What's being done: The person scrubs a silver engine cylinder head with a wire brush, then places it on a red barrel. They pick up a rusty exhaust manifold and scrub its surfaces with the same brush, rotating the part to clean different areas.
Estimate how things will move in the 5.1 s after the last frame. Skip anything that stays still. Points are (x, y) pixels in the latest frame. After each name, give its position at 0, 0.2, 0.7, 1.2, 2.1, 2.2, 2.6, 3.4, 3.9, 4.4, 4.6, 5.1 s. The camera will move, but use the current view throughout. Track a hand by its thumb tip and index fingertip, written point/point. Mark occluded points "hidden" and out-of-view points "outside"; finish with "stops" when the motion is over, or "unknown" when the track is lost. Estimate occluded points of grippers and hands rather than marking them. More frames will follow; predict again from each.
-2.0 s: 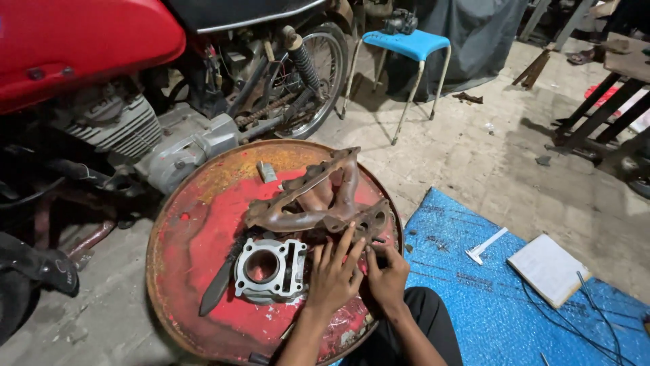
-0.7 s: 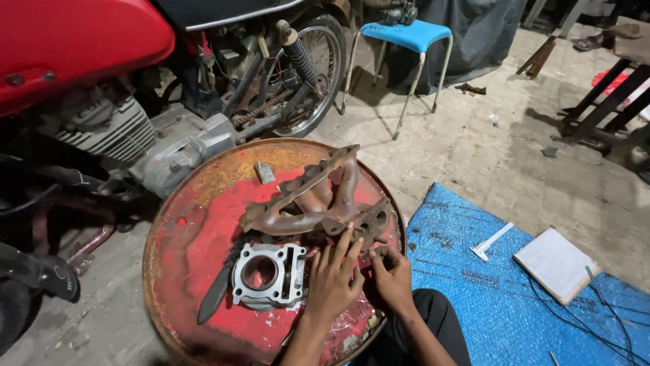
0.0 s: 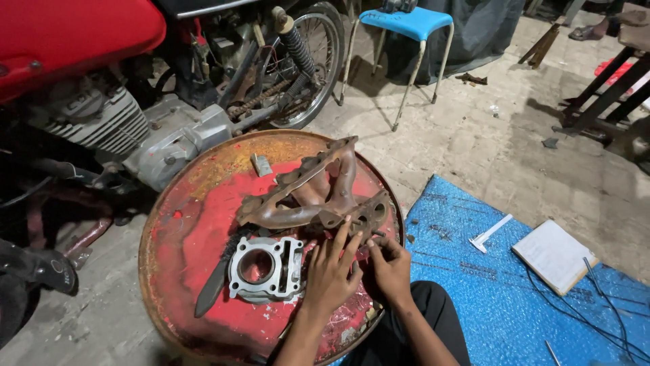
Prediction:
left hand: (354, 265)/(359, 231) (354, 266)/(360, 232) (354, 266)/(360, 232) (352, 266)/(360, 233) (351, 266)/(359, 233) (351, 266)/(358, 233) (352, 267)/(358, 233) (352, 267)/(358, 234) (353, 267)/(359, 234) (353, 267)/(362, 237) (353, 266)/(360, 243) (354, 269)/(358, 258)

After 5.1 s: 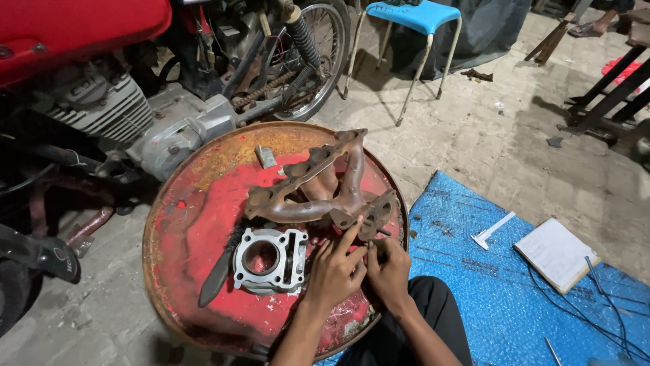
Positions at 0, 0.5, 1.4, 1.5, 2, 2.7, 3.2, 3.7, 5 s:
small dark piece of sandpaper: (375, 239) (376, 237) (371, 247) (371, 248) (369, 254) (364, 194) (383, 178) (375, 170) (362, 189)
left hand: (360, 261)/(365, 251) (358, 262)/(361, 260) (364, 264)/(376, 250) (364, 262)/(372, 247) (374, 257)/(367, 247) (356, 243)/(351, 251) stops
right hand: (371, 248)/(374, 247) (371, 243)/(374, 243) (364, 262)/(365, 244) (364, 263)/(364, 251) (369, 260)/(367, 256) (365, 202)/(362, 194) (380, 181)/(382, 182) (374, 173)/(374, 174) (362, 195)/(362, 191)

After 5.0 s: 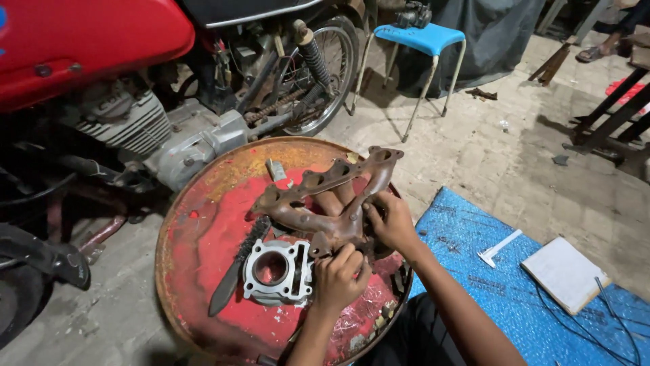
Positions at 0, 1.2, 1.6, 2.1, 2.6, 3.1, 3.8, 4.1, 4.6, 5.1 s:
rusty exhaust manifold: (331, 203) (369, 213) (390, 213) (400, 216) (397, 215) (398, 213) (388, 214) (375, 223) (382, 234) (383, 229)
small dark piece of sandpaper: (370, 203) (396, 232) (399, 242) (394, 244) (388, 246) (392, 240) hidden hidden hidden hidden
left hand: (361, 259)/(356, 267) (367, 264)/(359, 277) (389, 272)/(372, 243) (387, 265)/(370, 239) (378, 256)/(355, 238) (355, 243)/(347, 233) (320, 211)/(324, 196) (317, 197)/(318, 195) (338, 200)/(342, 194) (345, 200)/(344, 195)
right hand: (369, 209)/(369, 205) (389, 236)/(389, 233) (393, 243)/(389, 244) (387, 246)/(383, 247) (382, 246)/(379, 246) (383, 240)/(382, 236) (352, 235)/(352, 235) (325, 225)/(323, 223) (334, 246)/(330, 238) (430, 265)/(426, 256)

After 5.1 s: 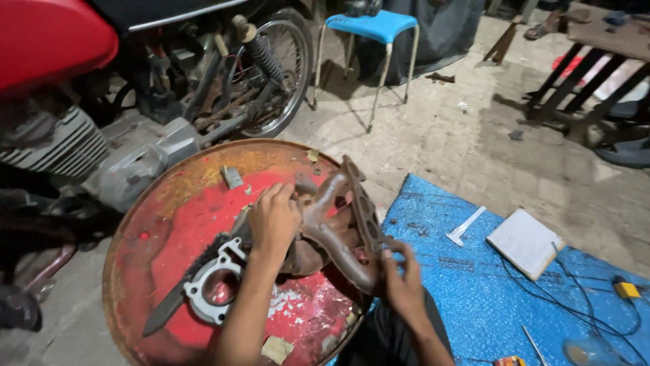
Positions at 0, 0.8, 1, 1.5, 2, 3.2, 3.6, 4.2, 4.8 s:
rusty exhaust manifold: (335, 226) (315, 221) (317, 225) (321, 226) (317, 224) (311, 226) stops
small dark piece of sandpaper: hidden hidden hidden hidden (359, 248) hidden hidden (348, 264) (359, 264)
left hand: (292, 201)/(291, 196) (283, 191)/(270, 184) (301, 208)/(296, 182) (316, 253)/(315, 222) (316, 256)/(318, 229) (313, 259)/(313, 231) stops
right hand: (386, 255)/(383, 246) (347, 263)/(343, 260) (321, 283)/(320, 280) (326, 294)/(323, 293) (346, 248)/(349, 251) (337, 259)/(333, 259) (346, 265)/(337, 265) (346, 272)/(349, 268) (357, 276)/(354, 272)

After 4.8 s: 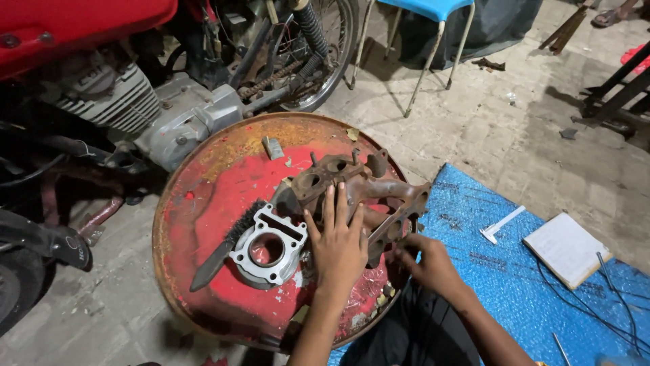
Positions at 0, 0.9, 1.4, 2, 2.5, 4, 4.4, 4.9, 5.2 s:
right hand: (398, 255)/(395, 251) (394, 236)/(381, 225) (384, 251)/(372, 238) (383, 248)/(373, 237) (385, 231)/(381, 226) (374, 237)/(373, 236) (368, 242)/(363, 241) stops

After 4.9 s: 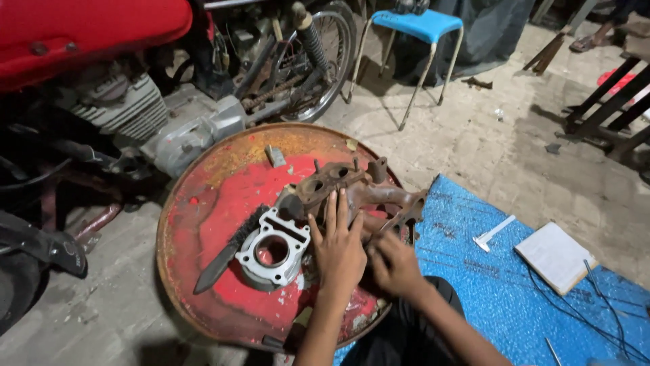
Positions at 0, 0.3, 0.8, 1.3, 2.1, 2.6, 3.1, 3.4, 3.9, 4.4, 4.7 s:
small dark piece of sandpaper: hidden hidden hidden (396, 219) (411, 216) (419, 215) (415, 215) (421, 217) (424, 218) (426, 218) (438, 213)
left hand: (356, 235)/(360, 214) (356, 235)/(361, 215) (356, 234)/(360, 215) (355, 231)/(360, 213) (360, 235)/(358, 214) (368, 237)/(363, 213) (371, 235)/(363, 214) (396, 249)/(368, 215) (383, 251)/(367, 214) stops
right hand: (371, 249)/(368, 250) (371, 249)/(366, 248) (382, 235)/(379, 237) (395, 219)/(390, 221) (419, 221)/(415, 221) (419, 227)/(416, 208) (420, 231)/(413, 209) (422, 233)/(415, 210) (421, 226)/(420, 217) (424, 225)/(423, 215) (430, 229)/(425, 212)

